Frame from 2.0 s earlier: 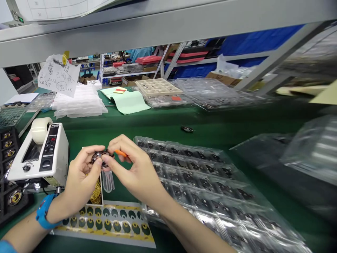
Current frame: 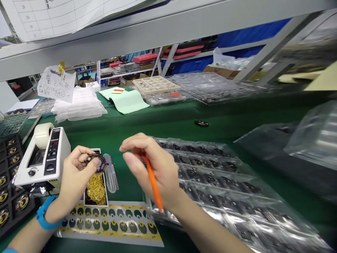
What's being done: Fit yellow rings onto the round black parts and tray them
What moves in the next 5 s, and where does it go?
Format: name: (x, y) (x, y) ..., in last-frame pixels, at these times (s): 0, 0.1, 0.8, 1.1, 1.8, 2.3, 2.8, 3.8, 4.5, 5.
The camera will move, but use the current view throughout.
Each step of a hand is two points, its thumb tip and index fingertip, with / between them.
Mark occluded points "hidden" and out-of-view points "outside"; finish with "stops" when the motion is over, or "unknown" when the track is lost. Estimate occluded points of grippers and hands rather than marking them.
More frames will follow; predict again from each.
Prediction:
orange plastic stick: (152, 179) (142, 171) (132, 160) (126, 153) (127, 159) (117, 152) (123, 156) (117, 158) (117, 159) (109, 159)
round black part: (96, 163) (95, 163) (95, 155) (97, 155) (97, 157) (98, 162) (104, 167) (101, 166) (97, 175) (91, 176)
left hand: (101, 159)/(95, 157) (101, 160)/(96, 158) (100, 154)/(99, 153) (93, 157)/(101, 153) (36, 195)/(46, 202) (53, 175)/(54, 190) (95, 167)/(90, 182) (94, 165)/(89, 179) (105, 177)/(110, 166) (108, 186)/(108, 169)
right hand: (119, 154)/(119, 155) (116, 154)/(114, 159) (109, 149)/(120, 164) (104, 153)/(113, 169) (101, 162)/(106, 171) (105, 160)/(104, 168) (115, 161)/(116, 170) (109, 162)/(111, 171) (108, 171)/(111, 174) (99, 173)/(93, 173)

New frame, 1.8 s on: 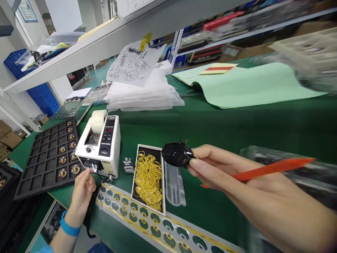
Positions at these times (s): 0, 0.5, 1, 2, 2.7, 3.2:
orange plastic stick: (258, 172) (228, 157) (250, 165) (228, 165) (228, 166) (206, 162)
round black part: (177, 154) (180, 160) (193, 170) (182, 167) (175, 175) (162, 173)
left hand: (90, 167)/(95, 176) (115, 156)/(113, 169) (173, 164)/(158, 178) (166, 162)/(155, 175) (185, 181)/(202, 171) (187, 194)/(193, 174)
right hand: (189, 161)/(189, 175) (200, 161)/(186, 170) (236, 168)/(218, 181) (215, 165)/(203, 178) (210, 177)/(200, 182) (185, 173)/(165, 171)

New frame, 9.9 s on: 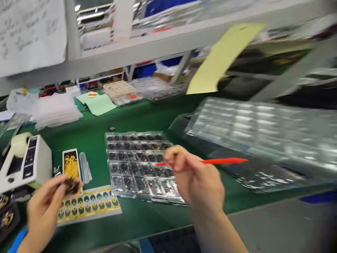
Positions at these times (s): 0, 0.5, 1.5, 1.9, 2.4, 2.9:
orange plastic stick: (205, 162) (115, 172) (109, 175) (101, 184) (114, 156) (84, 154)
round black part: hidden (81, 165) (82, 168) (83, 168) (79, 170) (64, 165)
right hand: (191, 155)/(178, 172) (103, 171)/(99, 178) (98, 172)/(91, 173) (93, 179)/(84, 177) (102, 154)/(95, 158) (77, 152)/(76, 161)

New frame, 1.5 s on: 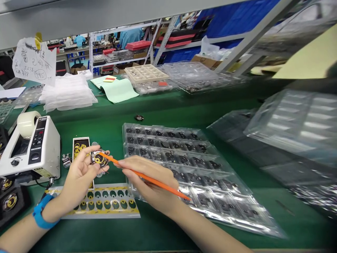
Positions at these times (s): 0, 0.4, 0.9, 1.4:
orange plastic stick: (143, 176) (126, 185) (161, 152) (108, 142)
round black part: (100, 159) (99, 159) (95, 162) (76, 153)
left hand: (104, 160)/(101, 148) (105, 161)/(101, 148) (103, 161)/(101, 155) (82, 150)/(81, 146)
right hand: (124, 169)/(114, 169) (114, 175)/(102, 172) (137, 145)/(125, 150) (99, 138)/(94, 150)

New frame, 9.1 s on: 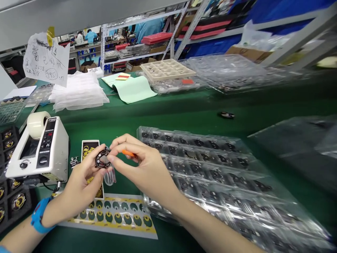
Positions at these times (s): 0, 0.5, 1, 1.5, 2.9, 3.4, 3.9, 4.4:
orange plastic stick: (128, 153) (119, 161) (114, 162) (109, 164) (127, 206) (119, 179) (122, 189) (137, 171)
round black part: (104, 159) (103, 159) (102, 158) (99, 158) (94, 162) (99, 163) (98, 170) (96, 164)
left hand: (107, 168)/(106, 145) (105, 169)/(107, 145) (104, 165)/(107, 146) (103, 159)/(103, 148) (103, 160)/(94, 159) (104, 163)/(101, 152) (101, 169)/(105, 158) (103, 157)/(95, 157)
right hand: (111, 154)/(110, 162) (112, 156)/(109, 162) (108, 155)/(107, 161) (104, 155)/(105, 161) (107, 181)/(98, 185) (108, 160)/(97, 161) (107, 167)/(101, 166) (114, 150)/(113, 152)

